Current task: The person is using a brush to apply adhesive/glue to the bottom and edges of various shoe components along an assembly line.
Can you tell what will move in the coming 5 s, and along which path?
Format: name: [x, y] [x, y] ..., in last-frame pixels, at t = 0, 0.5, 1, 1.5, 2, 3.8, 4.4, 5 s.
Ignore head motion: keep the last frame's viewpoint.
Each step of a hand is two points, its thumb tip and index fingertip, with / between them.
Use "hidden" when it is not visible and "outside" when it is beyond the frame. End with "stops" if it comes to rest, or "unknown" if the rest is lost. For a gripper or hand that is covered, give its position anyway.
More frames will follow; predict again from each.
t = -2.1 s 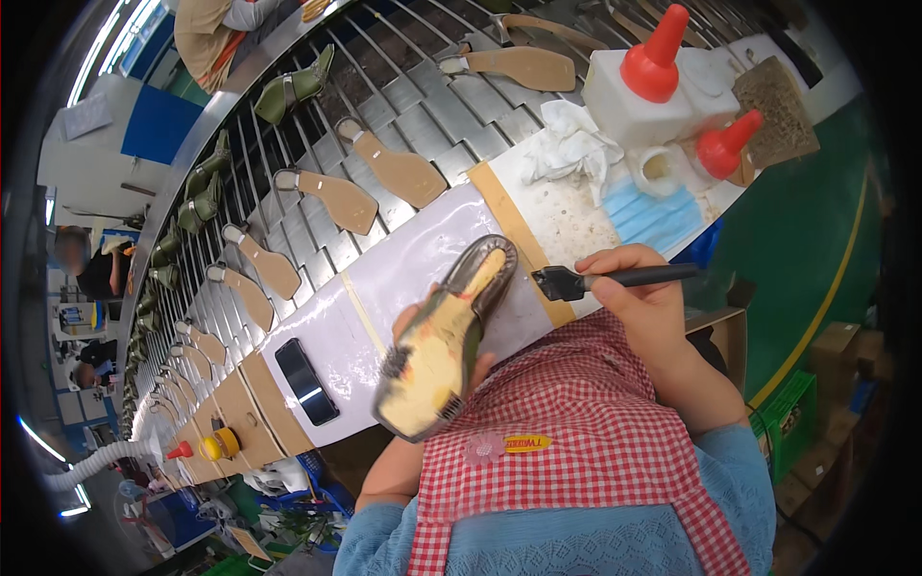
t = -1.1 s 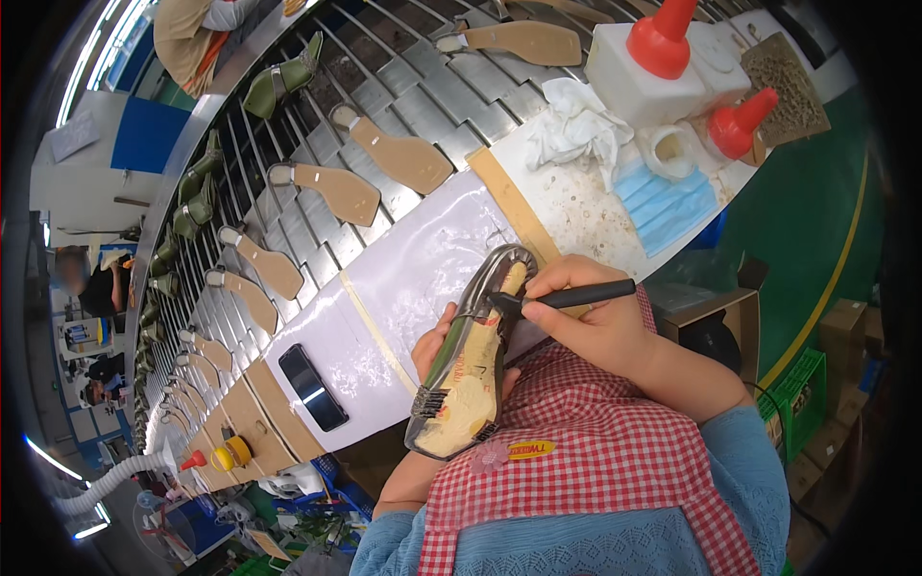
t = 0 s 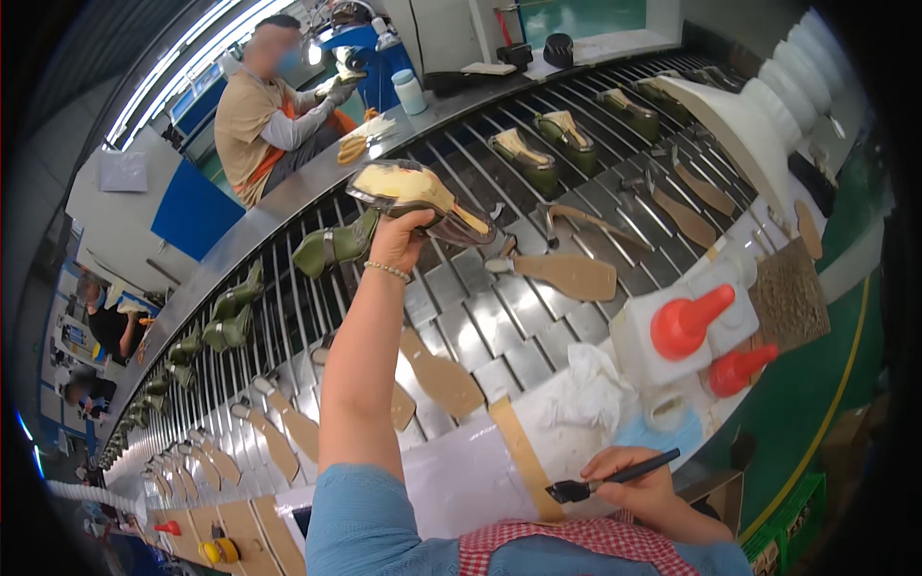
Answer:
black glue brush: [614, 477] [594, 436] [605, 462] [694, 412] [673, 411] outside outside outside
metallic shoe on green last: [421, 202] [463, 196] stops
metallic shoe on green last: [334, 245] [330, 240] [345, 255] [335, 437] [395, 506] [497, 554] [458, 557] [482, 572]
left hand: [427, 215]/[416, 189] [378, 221]/[372, 191] [345, 282]/[325, 254] [276, 441]/[295, 404] [434, 524]/[396, 477] [508, 546]/[474, 535] [418, 571]/[482, 514] outside/[505, 542]
right hand: [599, 491]/[596, 478] [585, 452]/[579, 438] [597, 476]/[598, 460] [689, 420]/[699, 405] [670, 420]/[678, 406] outside outside/[552, 569] outside

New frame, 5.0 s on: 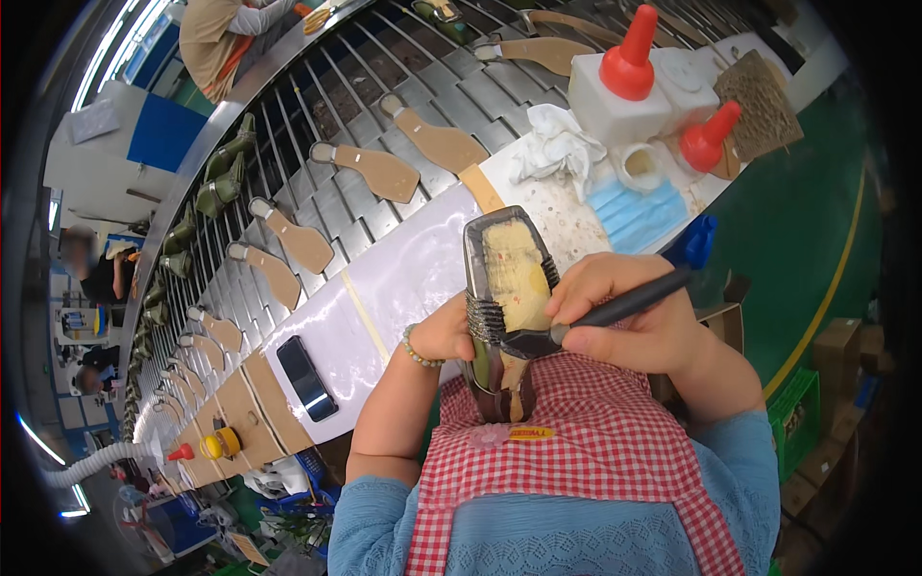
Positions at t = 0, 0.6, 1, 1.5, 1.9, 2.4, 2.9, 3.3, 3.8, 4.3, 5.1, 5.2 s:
black glue brush: [598, 315] [689, 190] [661, 167] [685, 173] [691, 168] [575, 345] [568, 379] [565, 361] [575, 377] [594, 297] [507, 279] [506, 281]
metallic shoe on green last: [509, 310] [485, 309] [453, 310] [444, 301] [461, 300] [499, 309] [500, 319] [504, 324] [489, 321] [396, 309] [443, 354] [442, 355]
left hand: [466, 355]/[526, 285] [480, 336]/[493, 292] [401, 328]/[460, 291] [376, 304]/[453, 262] [381, 278]/[481, 260] [428, 280]/[512, 277] [433, 289]/[514, 288] [440, 293]/[520, 291] [421, 290]/[501, 283] [429, 334]/[400, 266] [449, 352]/[408, 344] [448, 353]/[406, 345]
right hand: [573, 345]/[574, 321] [666, 197]/[676, 184] [654, 178]/[660, 165] [684, 163]/[684, 168] [717, 173]/[701, 172] [556, 371]/[555, 348] [540, 394]/[545, 374] [539, 377]/[543, 356] [548, 410]/[548, 389] [582, 310]/[585, 280] [482, 295]/[487, 283] [484, 293]/[488, 282]

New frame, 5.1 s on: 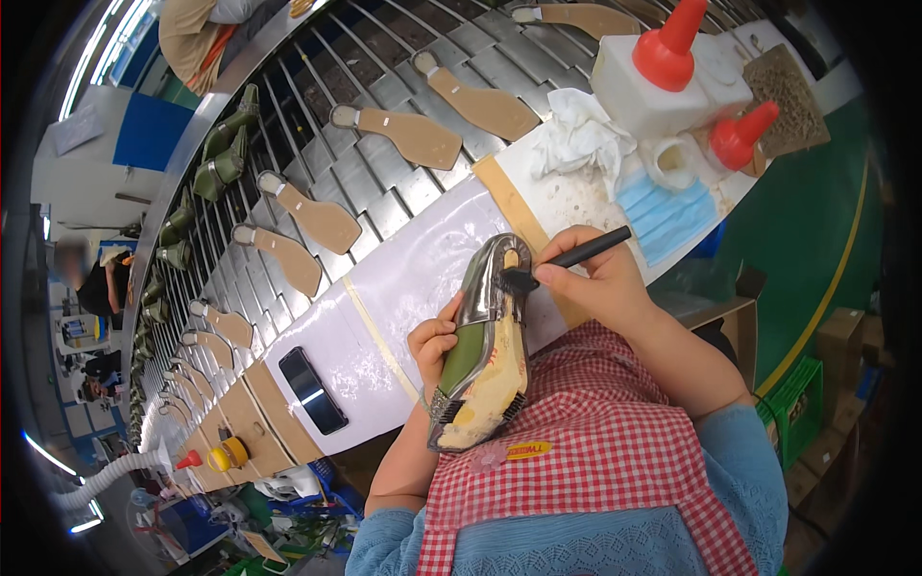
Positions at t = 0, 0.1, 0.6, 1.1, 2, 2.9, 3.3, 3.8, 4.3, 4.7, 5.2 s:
black glue brush: [568, 259] [567, 261] [561, 298] [613, 277] [533, 299] [691, 270] [577, 230] [549, 202] [597, 220] [592, 271] [561, 319]
metallic shoe on green last: [483, 343] [482, 344] [480, 347] [428, 299] [498, 341] [335, 152] [333, 30] [400, 16] stops
left hand: [491, 340]/[449, 333] [491, 341]/[448, 335] [472, 337]/[447, 342] [380, 337]/[424, 254] [444, 354]/[518, 291] [249, 153]/[324, 98] [298, 24]/[310, 16] [352, 23]/[357, 27] [334, 202]/[341, 188] [433, 300]/[428, 280] [550, 406]/[539, 394]
right hand: [541, 277]/[545, 264] [543, 275]/[547, 262] [542, 322]/[542, 307] [592, 293]/[577, 264] [492, 380]/[491, 300] [656, 317]/[680, 288] [567, 279]/[562, 256] [538, 245]/[529, 225] [573, 251]/[572, 233] [554, 321]/[565, 284] [539, 399]/[535, 321]

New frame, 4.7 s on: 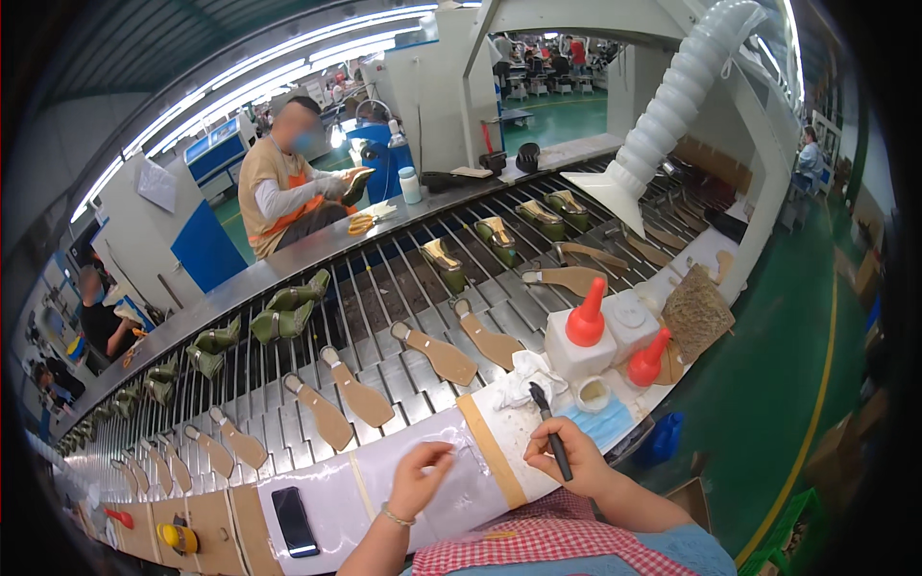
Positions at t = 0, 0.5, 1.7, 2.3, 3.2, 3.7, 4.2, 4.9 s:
black glue brush: [550, 431] [533, 455] [559, 444] [526, 428] [592, 400] [592, 400] [605, 395] [612, 405]
metallic shoe on green last: hidden hidden [339, 330] [347, 316] [312, 351] [372, 459] [401, 469] [440, 495]
left hand: [449, 458]/[447, 447] [526, 507]/[519, 505] [395, 435]/[413, 441] [330, 330]/[341, 302] [278, 352]/[296, 331] [374, 468]/[367, 442] [435, 481]/[404, 443] [476, 503]/[431, 463]
right hand: [528, 460]/[535, 438] [520, 501]/[518, 459] [549, 461]/[547, 442] [513, 433]/[521, 421] [578, 411]/[587, 397] [592, 409]/[597, 395] [597, 405]/[601, 395] [628, 404]/[618, 403]

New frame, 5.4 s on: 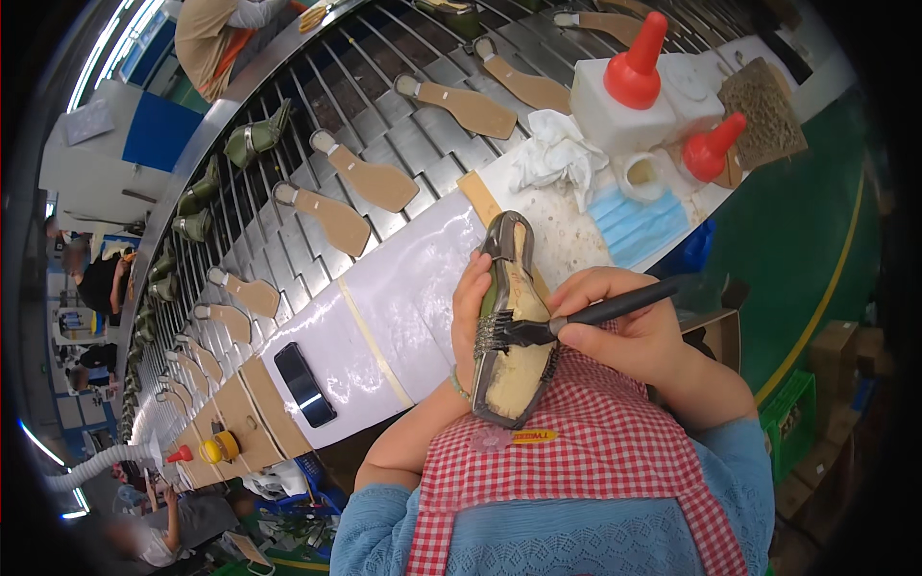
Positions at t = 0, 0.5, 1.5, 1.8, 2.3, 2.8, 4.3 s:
black glue brush: [591, 314] [593, 332] [582, 304] [581, 341] [590, 347] [563, 366] [626, 312]
metallic shoe on green last: [513, 320] [509, 322] [475, 347] [479, 354] [476, 358] [474, 363] [457, 382]
left hand: [535, 319]/[482, 275] [526, 318]/[482, 279] [485, 387]/[511, 304] [493, 391]/[518, 315] [490, 395]/[520, 319] [493, 395]/[517, 331] [472, 408]/[501, 338]
right hand: [569, 337]/[567, 312] [562, 359]/[570, 338] [554, 317]/[558, 286] [546, 356]/[553, 336] [547, 372]/[556, 349] [528, 371]/[544, 350] [605, 324]/[616, 295]

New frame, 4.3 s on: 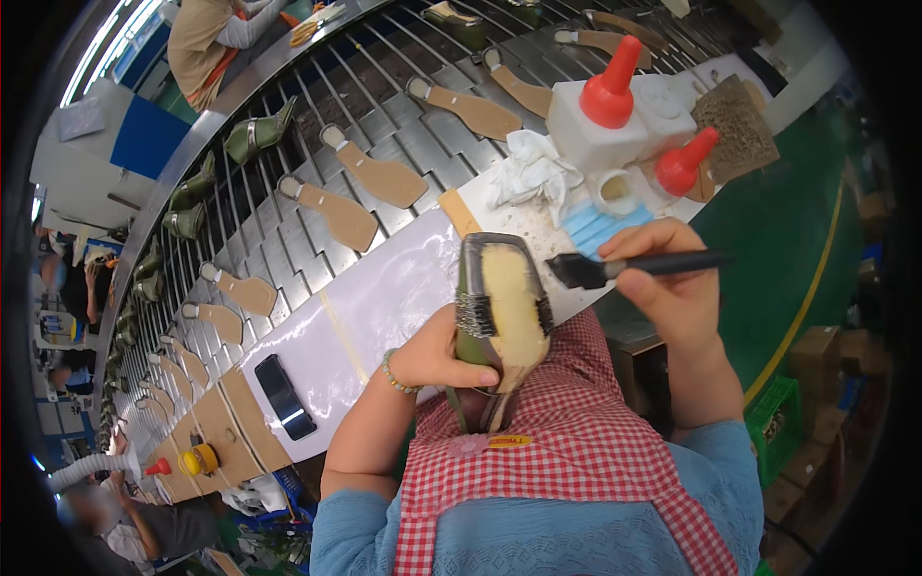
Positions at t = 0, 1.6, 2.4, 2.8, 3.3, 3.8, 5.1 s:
black glue brush: [637, 266] [669, 197] [546, 382] [545, 403] [559, 314] [482, 321] [523, 308]
metallic shoe on green last: [500, 328] [441, 315] [452, 343] [448, 343] [379, 354] [400, 378] [352, 326]
left hand: [493, 380]/[513, 316] [408, 296]/[449, 277] [442, 335]/[454, 301] [437, 331]/[450, 299] [420, 356]/[380, 315] [437, 389]/[407, 343] [321, 311]/[341, 285]
right hand: [620, 278]/[626, 253] [690, 204]/[674, 201] [518, 396]/[522, 377] [522, 428]/[524, 411] [541, 324]/[543, 301] [461, 333]/[464, 319] [510, 315]/[514, 292]

